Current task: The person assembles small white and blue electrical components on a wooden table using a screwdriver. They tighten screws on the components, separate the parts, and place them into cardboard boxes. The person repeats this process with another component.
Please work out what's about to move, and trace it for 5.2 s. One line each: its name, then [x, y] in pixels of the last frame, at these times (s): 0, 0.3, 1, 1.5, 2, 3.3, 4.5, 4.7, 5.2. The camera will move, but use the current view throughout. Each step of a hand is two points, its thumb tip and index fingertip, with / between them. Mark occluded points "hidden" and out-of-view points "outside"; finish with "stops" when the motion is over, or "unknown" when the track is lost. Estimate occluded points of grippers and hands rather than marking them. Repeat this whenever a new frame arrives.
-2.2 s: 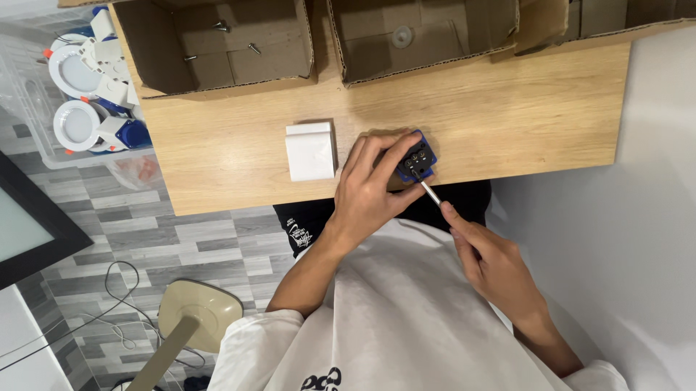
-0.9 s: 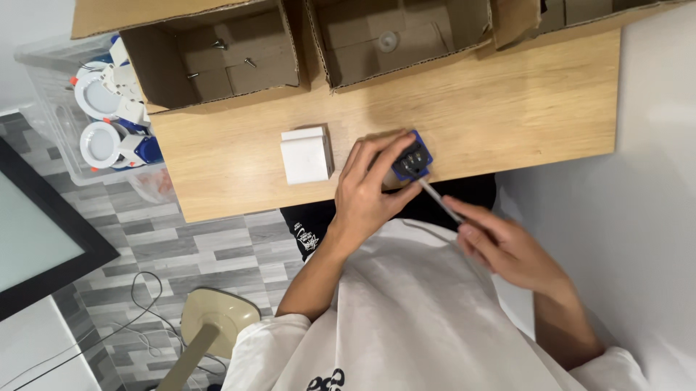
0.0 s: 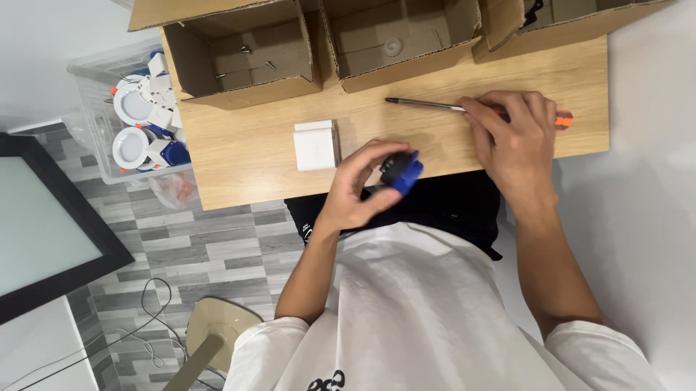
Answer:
blue lidded socket with black back: [401, 172] [395, 160] [405, 146] [408, 145] [404, 142] [411, 144] [403, 142] [404, 139] [407, 133]
left hand: [402, 196]/[406, 146] [364, 128]/[413, 133] [373, 138]/[408, 116] [379, 132]/[407, 109] [375, 129]/[403, 109] [382, 132]/[409, 128] [417, 151]/[399, 105] [422, 152]/[393, 97] [417, 146]/[401, 103]
right hand: [470, 110]/[462, 104] [436, 143]/[434, 124] [404, 167]/[408, 104] [402, 168]/[409, 107] [401, 166]/[406, 107] [447, 139]/[423, 108] [425, 133]/[421, 113] [424, 133]/[424, 116] [428, 137]/[424, 109]

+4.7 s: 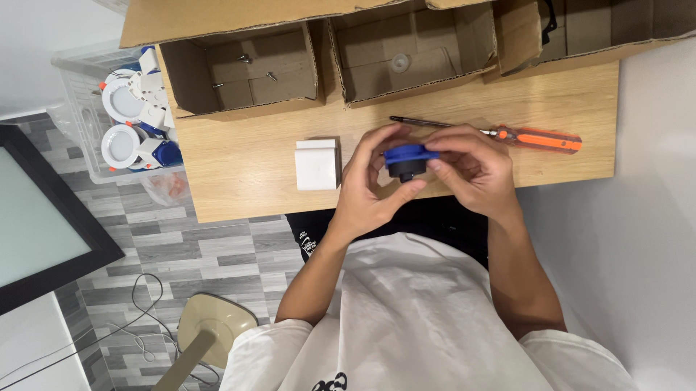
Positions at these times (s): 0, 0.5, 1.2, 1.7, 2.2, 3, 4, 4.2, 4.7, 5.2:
blue lidded socket with black back: [408, 161] [412, 157] [409, 152] [408, 155] [408, 160] [387, 156] outside outside hidden hidden
white plastic socket housing: [316, 164] [316, 164] [316, 164] [316, 164] [316, 164] [316, 164] [316, 164] [314, 167] [389, 172] [397, 165]
left hand: [427, 182]/[400, 123] [423, 176]/[408, 133] [412, 169]/[395, 126] [417, 169]/[402, 137] [415, 171]/[402, 131] [409, 188]/[389, 144] [341, 185]/[306, 138] [355, 191]/[303, 133] [405, 217]/[378, 139] [413, 211]/[387, 141]
right hand: [430, 160]/[430, 142] [434, 167]/[431, 138] [430, 163]/[437, 147] [428, 154]/[429, 129] [423, 161]/[432, 149] [440, 164]/[423, 138] [422, 160]/[412, 147] [420, 159]/[411, 146] [423, 171]/[415, 143] [415, 185]/[423, 133]

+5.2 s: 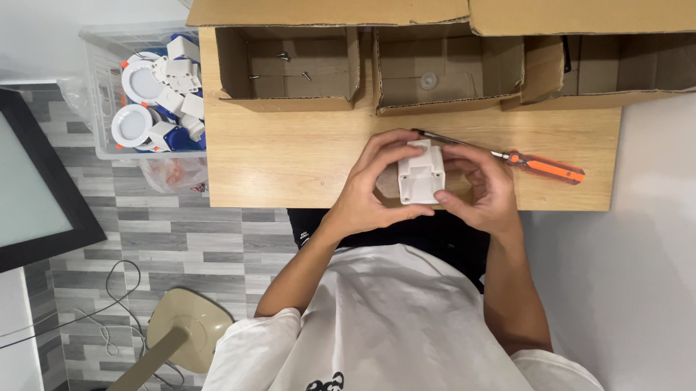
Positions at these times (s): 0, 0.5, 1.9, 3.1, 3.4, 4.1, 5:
white plastic socket housing: [421, 173] [425, 168] [427, 168] [429, 171] [430, 168] [426, 158] [453, 150]
left hand: [433, 216]/[419, 147] [424, 198]/[413, 130] [435, 204]/[414, 130] [439, 219]/[421, 140] [434, 203]/[418, 136] [423, 190]/[411, 135] [422, 193]/[403, 141]
right hand: [433, 195]/[447, 147] [436, 198]/[461, 149] [424, 192]/[450, 150] [423, 195]/[455, 151] [426, 192]/[456, 155] [435, 193]/[457, 140] [440, 182]/[472, 126]

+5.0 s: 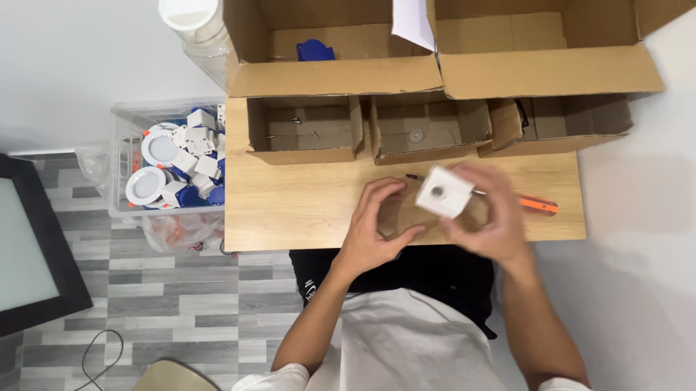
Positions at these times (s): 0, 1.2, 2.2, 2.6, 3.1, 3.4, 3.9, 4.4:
white plastic socket housing: [445, 192] [488, 41] [488, 41] [488, 41] [488, 41] [488, 41] hidden hidden
white socket box with blue lid: hidden hidden hidden [202, 146] [200, 147] [184, 155] [368, 235] [397, 228]
small translucent round grommet: hidden hidden hidden hidden hidden [177, 156] [360, 232] [388, 224]
left hand: [423, 227]/[403, 183] [419, 234]/[414, 209] [200, 148]/[191, 133] [209, 152]/[218, 135] [212, 155]/[202, 134] [194, 169]/[180, 138] [373, 252]/[371, 221] [393, 239]/[401, 216]
right hand: [438, 218]/[458, 169] [440, 154]/[434, 147] [375, 220]/[373, 222] [373, 213]/[374, 217] [372, 219]/[377, 218] [374, 222]/[379, 222] [388, 246]/[395, 214] [391, 244]/[400, 204]

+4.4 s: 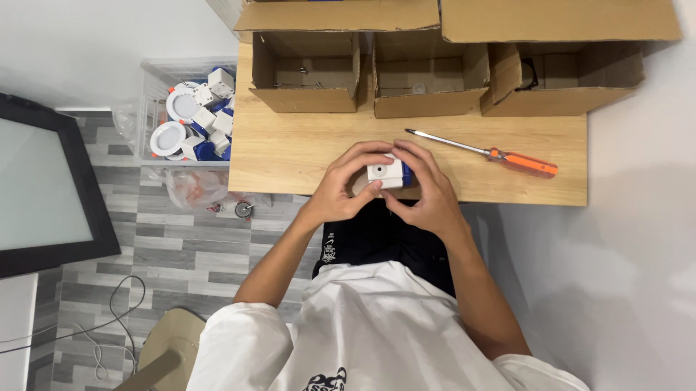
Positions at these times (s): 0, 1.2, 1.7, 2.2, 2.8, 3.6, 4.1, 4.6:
white socket box with blue lid: [388, 173] [385, 168] [386, 168] [387, 168] [389, 166] [393, 159] [386, 163] [380, 163]
small translucent round grommet: [380, 169] [380, 173] [383, 171] [381, 172] [379, 179] [378, 175] [381, 170] [346, 165]
left hand: [383, 183]/[392, 160] [388, 182]/[372, 164] [388, 179]/[372, 170] [389, 179]/[374, 158] [391, 179]/[385, 154] [384, 161]/[389, 135] [386, 163]/[384, 149] [374, 153]/[355, 149]
right hand: [383, 192]/[393, 149] [381, 186]/[394, 153] [381, 184]/[395, 152] [381, 184]/[395, 152] [383, 177]/[393, 148] [389, 175]/[394, 143] [385, 179]/[392, 148] [380, 179]/[390, 149]

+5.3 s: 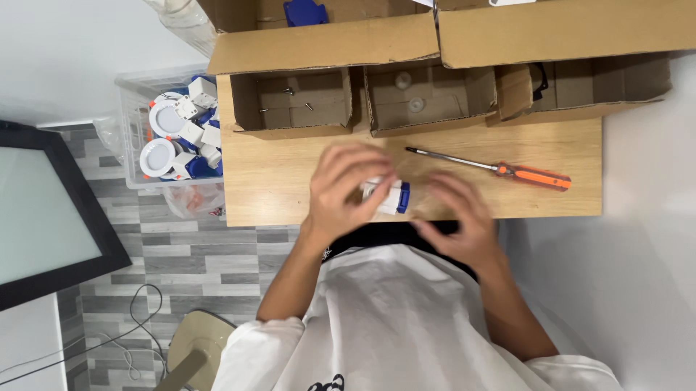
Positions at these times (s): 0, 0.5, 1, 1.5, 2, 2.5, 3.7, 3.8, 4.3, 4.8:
orange-handled screwdriver: [489, 167] [493, 170] [512, 199] [497, 203] [497, 206] stops
white socket box with blue lid: [387, 197] [383, 195] [379, 180] stops
left hand: [396, 176]/[393, 169] [400, 207]/[393, 195] [397, 193]/[382, 167] stops
right hand: [413, 217]/[428, 185] [521, 180]/[533, 171] [566, 207]/[577, 196] [543, 206]/[556, 198] [549, 210]/[552, 198] [534, 210]/[527, 206] [537, 201]/[526, 190] [537, 196]/[527, 199] [530, 211]/[525, 192] [521, 222]/[537, 200]

